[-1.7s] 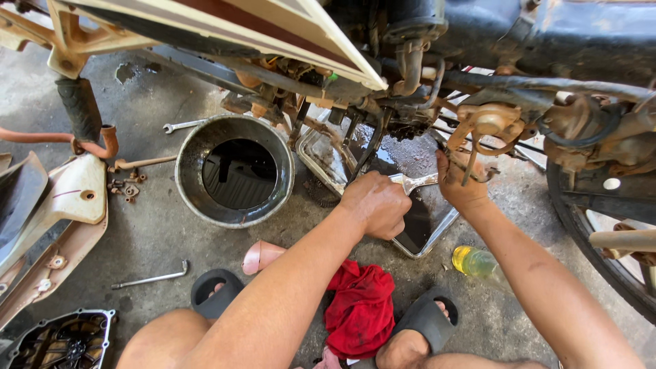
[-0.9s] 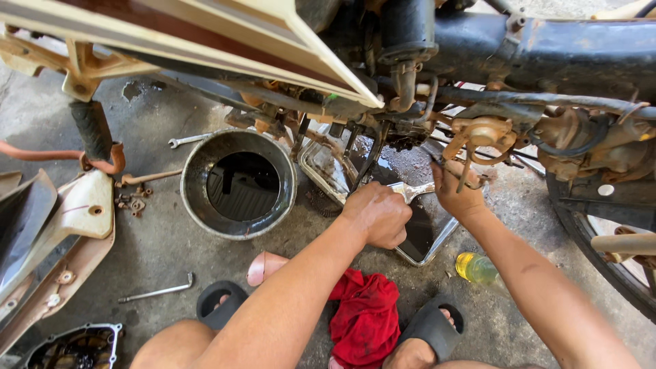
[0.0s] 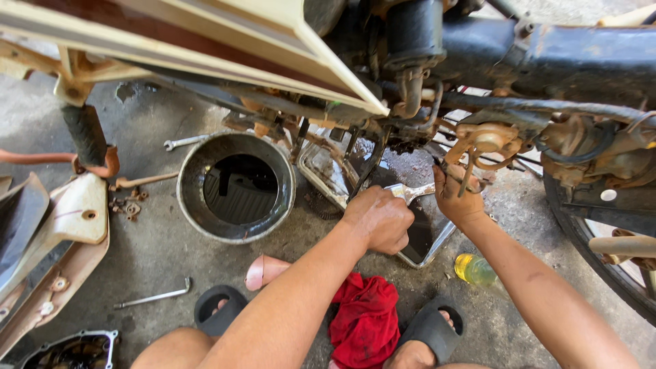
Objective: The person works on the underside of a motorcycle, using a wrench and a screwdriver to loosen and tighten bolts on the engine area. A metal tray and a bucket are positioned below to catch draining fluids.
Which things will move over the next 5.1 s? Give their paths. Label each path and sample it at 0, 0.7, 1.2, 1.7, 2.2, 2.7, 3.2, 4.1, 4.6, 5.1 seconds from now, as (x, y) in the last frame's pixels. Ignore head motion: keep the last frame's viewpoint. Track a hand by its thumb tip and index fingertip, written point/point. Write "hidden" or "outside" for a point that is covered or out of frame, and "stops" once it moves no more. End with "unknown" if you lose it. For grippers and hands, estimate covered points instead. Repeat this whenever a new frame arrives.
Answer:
blue-handled scraper knife: (440, 166) (440, 163) (440, 163) (429, 176) (384, 251) (414, 225) (484, 231) (452, 178) (451, 173) (459, 188)
left hand: (401, 230)/(394, 228) (402, 229)/(393, 226) (401, 228)/(393, 225) (402, 229)/(394, 226) (403, 231)/(396, 223) (396, 225)/(389, 218) (432, 241)/(421, 235) (440, 160)/(462, 170) (442, 164)/(453, 175) (449, 182)/(472, 177)
right hand: (434, 168)/(442, 178) (428, 165)/(441, 178) (432, 167)/(440, 177) (424, 180)/(432, 189) (377, 262)/(386, 246) (407, 234)/(418, 218) (484, 263)/(485, 218) (462, 203)/(465, 195) (456, 189)/(469, 195) (445, 206)/(471, 169)

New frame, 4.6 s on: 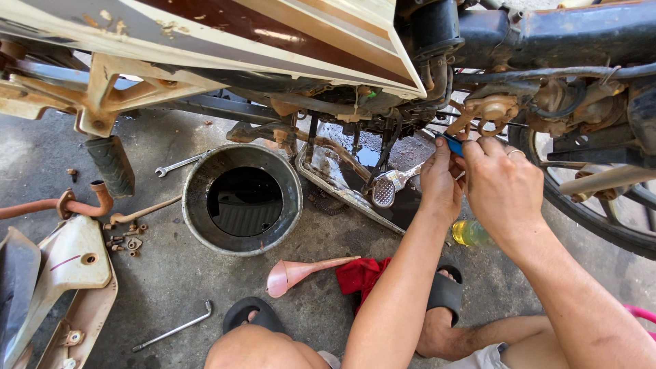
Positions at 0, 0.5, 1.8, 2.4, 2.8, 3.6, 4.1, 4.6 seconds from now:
blue-handled scraper knife: (453, 146) (463, 156) (450, 144) stops
left hand: (440, 140)/(452, 148) (449, 155)/(467, 147) (440, 142)/(451, 153) (442, 141)/(452, 150) (437, 147)/(447, 154) (438, 149)/(451, 160) (443, 146)/(455, 157) (440, 145)/(452, 148)
right hand: (464, 157)/(476, 160) (460, 172)/(477, 136) (450, 149)/(467, 149) (454, 151)/(461, 141) (448, 155)/(458, 151) (454, 166)/(458, 150) (458, 165)/(461, 149) (452, 156)/(459, 143)

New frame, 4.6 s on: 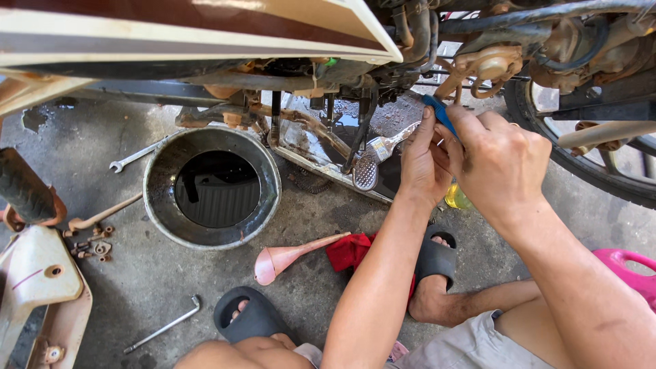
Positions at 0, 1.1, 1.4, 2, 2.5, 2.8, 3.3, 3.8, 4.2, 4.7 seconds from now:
blue-handled scraper knife: (439, 112) (450, 140) (446, 148) (417, 143) (415, 133) (410, 134) (407, 203) (406, 194) (448, 157) (412, 124)
left hand: (429, 111)/(443, 114) (436, 127)/(440, 142) (450, 147)/(444, 151) (420, 144)/(420, 146) (417, 138)/(418, 139) (415, 141)/(417, 145) (419, 188)/(398, 177) (421, 204)/(403, 188) (415, 175)/(410, 165) (412, 131)/(400, 142)
right hand: (442, 126)/(451, 110) (450, 159)/(457, 139) (443, 174)/(449, 148) (415, 173)/(427, 140) (412, 175)/(428, 134) (407, 164)/(414, 136) (399, 201)/(405, 185) (395, 197)/(397, 186) (461, 179)/(457, 162) (419, 135)/(416, 126)

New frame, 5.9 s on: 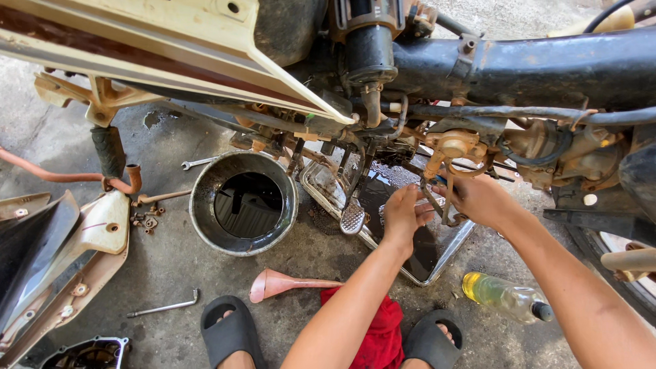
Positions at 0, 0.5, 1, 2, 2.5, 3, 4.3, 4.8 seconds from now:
left hand: (411, 187)/(416, 189) (439, 182)/(438, 182) (438, 178)/(442, 182) (436, 178)/(445, 182) (440, 175)/(447, 180) (438, 177)/(445, 182) (431, 177)/(437, 188) (435, 186)/(441, 186)
right hand: (434, 188)/(444, 192) (446, 188)/(455, 192) (446, 188)/(454, 191) (451, 188)/(453, 187) (448, 189)/(453, 187) (446, 191)/(456, 192) stops

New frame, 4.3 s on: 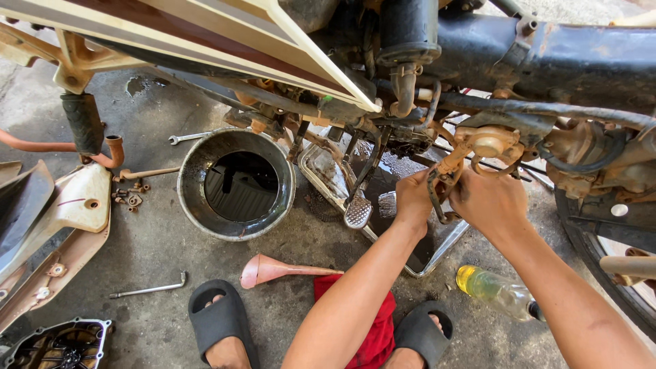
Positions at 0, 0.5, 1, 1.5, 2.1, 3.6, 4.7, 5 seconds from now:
blue-handled scraper knife: (443, 170) (448, 175) (458, 177) stops
left hand: (442, 171)/(448, 184) (446, 180)/(452, 182) (450, 183)/(454, 185) (455, 176)/(460, 174) (444, 169)/(450, 183) (451, 178)/(449, 191) (447, 176)/(454, 188) (445, 168)/(454, 177)
right hand: (457, 182)/(468, 191) (458, 183)/(469, 192) (466, 187)/(464, 178) (464, 181)/(470, 168) (465, 187)/(467, 180) (462, 183)/(476, 178) (460, 181)/(469, 171) (458, 182)/(468, 186)

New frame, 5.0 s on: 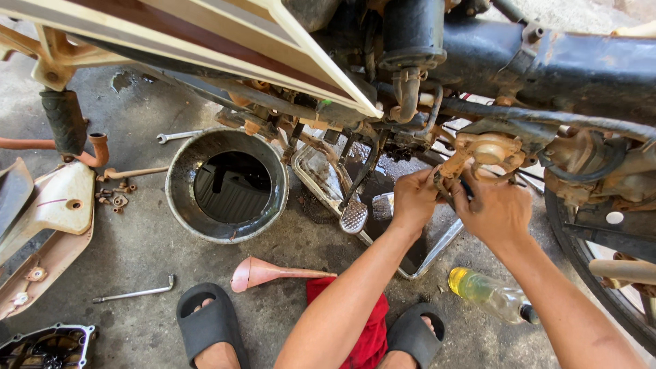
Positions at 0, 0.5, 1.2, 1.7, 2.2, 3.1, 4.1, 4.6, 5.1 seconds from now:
left hand: (442, 168)/(451, 177) (439, 171)/(449, 180) (443, 177)/(451, 186) (454, 180)/(458, 179) (453, 169)/(453, 180) (452, 175)/(455, 177) (450, 171)/(456, 168) (451, 169)/(456, 168) (447, 174)/(453, 175)
right hand: (456, 182)/(465, 187) (459, 186)/(463, 183) (463, 197)/(470, 168) (476, 188)/(468, 168) (473, 186)/(472, 167) (475, 184)/(473, 168) (471, 185)/(467, 170) (468, 184)/(469, 169) (466, 187)/(462, 173)

